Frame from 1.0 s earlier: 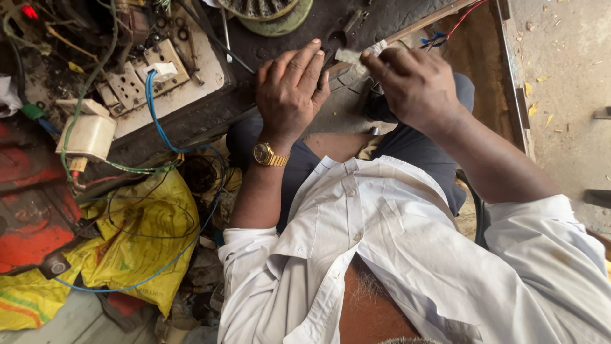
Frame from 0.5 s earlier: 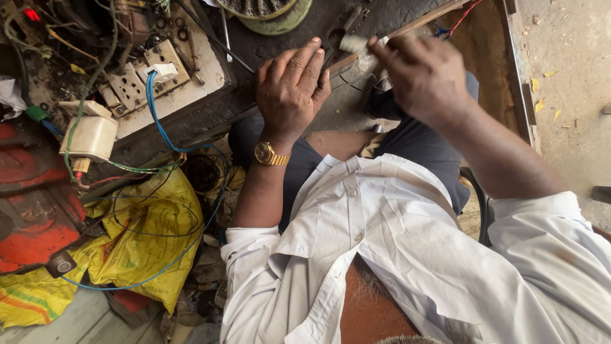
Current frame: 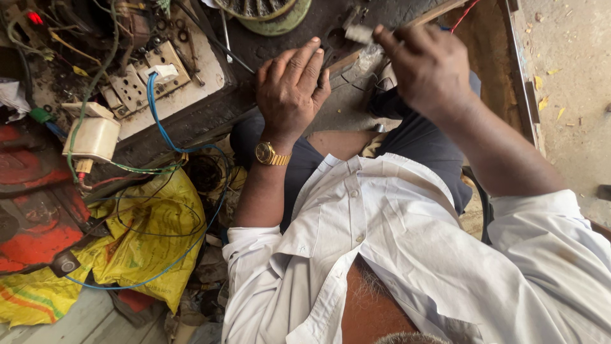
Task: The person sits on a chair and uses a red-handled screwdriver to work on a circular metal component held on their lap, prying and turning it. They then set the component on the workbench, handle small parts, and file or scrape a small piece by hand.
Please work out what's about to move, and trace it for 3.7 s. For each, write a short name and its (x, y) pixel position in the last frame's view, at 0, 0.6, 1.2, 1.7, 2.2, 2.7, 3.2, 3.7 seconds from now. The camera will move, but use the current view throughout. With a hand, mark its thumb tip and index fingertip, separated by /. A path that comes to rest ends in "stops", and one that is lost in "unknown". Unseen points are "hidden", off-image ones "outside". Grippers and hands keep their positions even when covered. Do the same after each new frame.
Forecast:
small flat pale-grey scraper blade: (360, 34) (363, 27) (364, 26) (353, 47) (356, 43) (357, 38) (357, 37) (375, 32)
right hand: (395, 55)/(378, 36) (394, 52)/(377, 30) (403, 50)/(385, 25) (390, 66)/(375, 43) (396, 67)/(378, 39) (391, 65)/(375, 41) (395, 59)/(380, 33) (409, 57)/(394, 33)

